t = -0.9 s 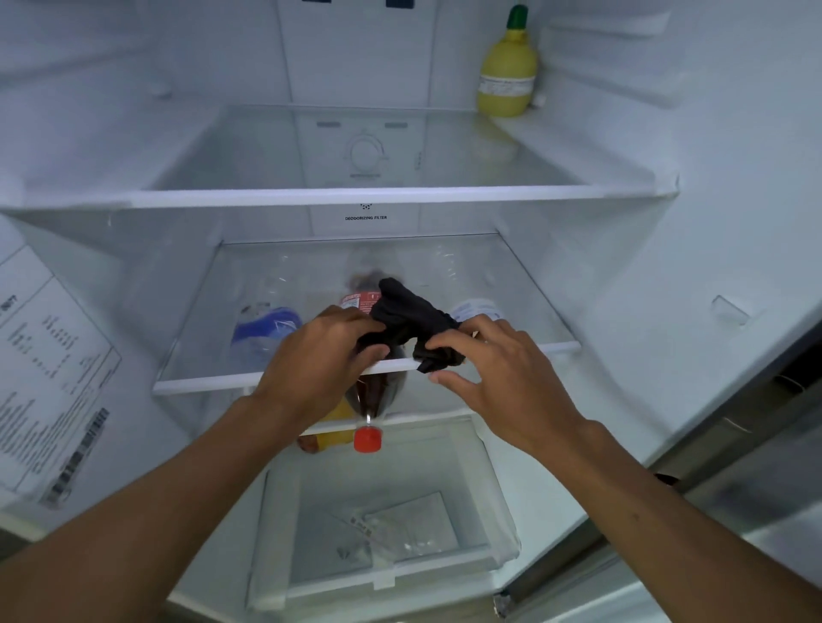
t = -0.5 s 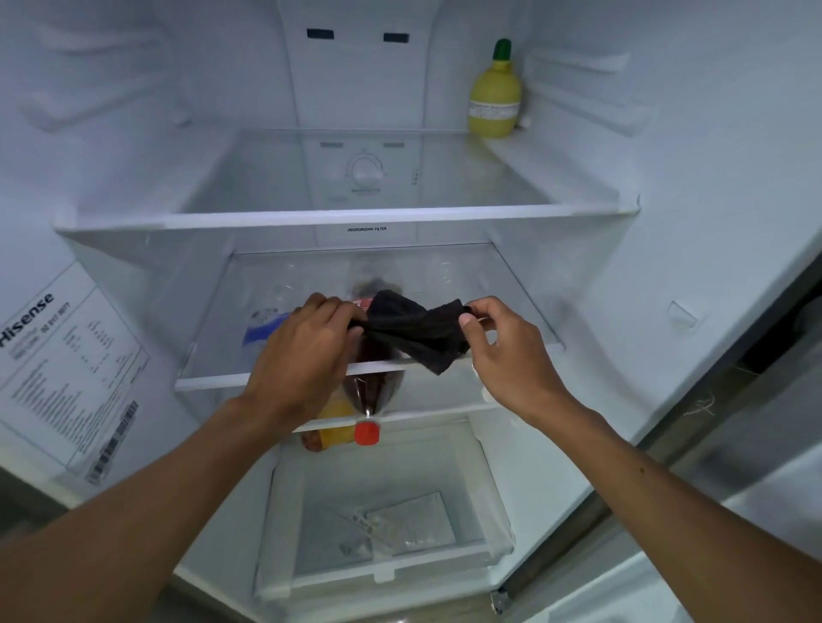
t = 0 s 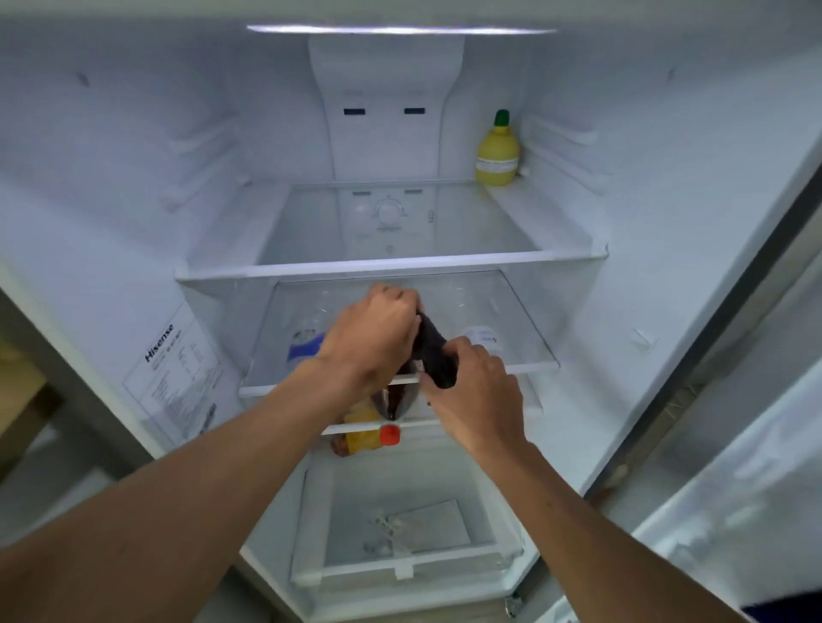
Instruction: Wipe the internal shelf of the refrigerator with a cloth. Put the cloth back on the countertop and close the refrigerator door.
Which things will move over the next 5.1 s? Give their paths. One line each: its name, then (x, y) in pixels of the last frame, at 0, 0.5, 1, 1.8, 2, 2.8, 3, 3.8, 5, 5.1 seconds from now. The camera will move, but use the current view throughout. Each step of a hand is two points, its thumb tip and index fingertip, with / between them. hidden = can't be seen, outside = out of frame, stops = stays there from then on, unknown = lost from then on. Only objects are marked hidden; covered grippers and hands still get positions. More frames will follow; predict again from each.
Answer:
dark grey cloth: (433, 349) (439, 363) outside hidden hidden outside outside outside stops
left hand: (415, 310)/(415, 309) (378, 306)/(372, 314) outside unknown
right hand: (418, 371)/(442, 355) (500, 322)/(493, 318) (241, 260)/(273, 277) unknown

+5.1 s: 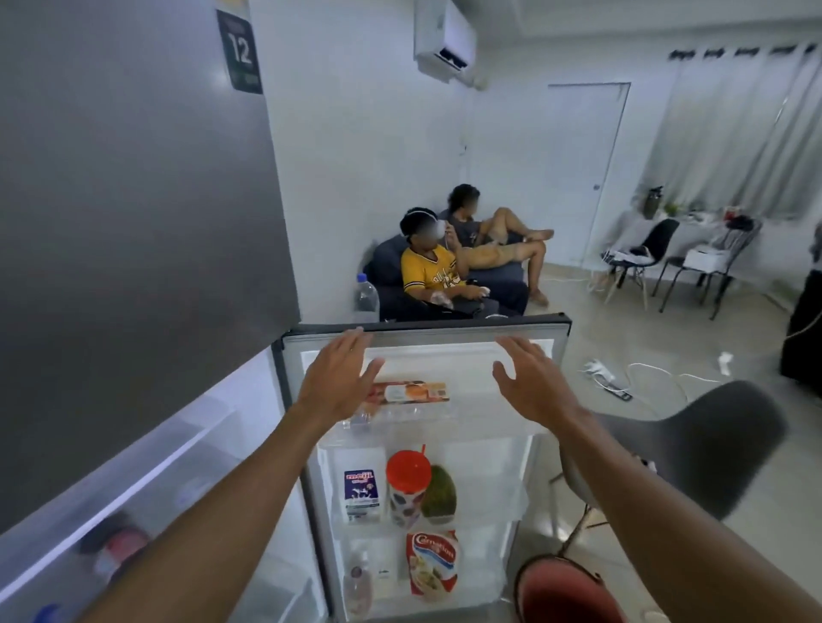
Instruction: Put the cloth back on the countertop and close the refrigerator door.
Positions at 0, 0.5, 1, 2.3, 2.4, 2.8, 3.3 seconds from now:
lower refrigerator door: (424, 462) (422, 443) (449, 469) outside outside (242, 602) (235, 574)
left hand: (379, 357)/(368, 333) (396, 345)/(379, 324) (399, 355)/(377, 333) (215, 590)/(210, 535) outside/(151, 572) outside outside
right hand: (497, 364)/(499, 338) (482, 349)/(494, 317) (509, 383)/(505, 340) (306, 542)/(255, 503) (281, 533)/(230, 499) (254, 489)/(205, 449) (259, 476)/(220, 414)

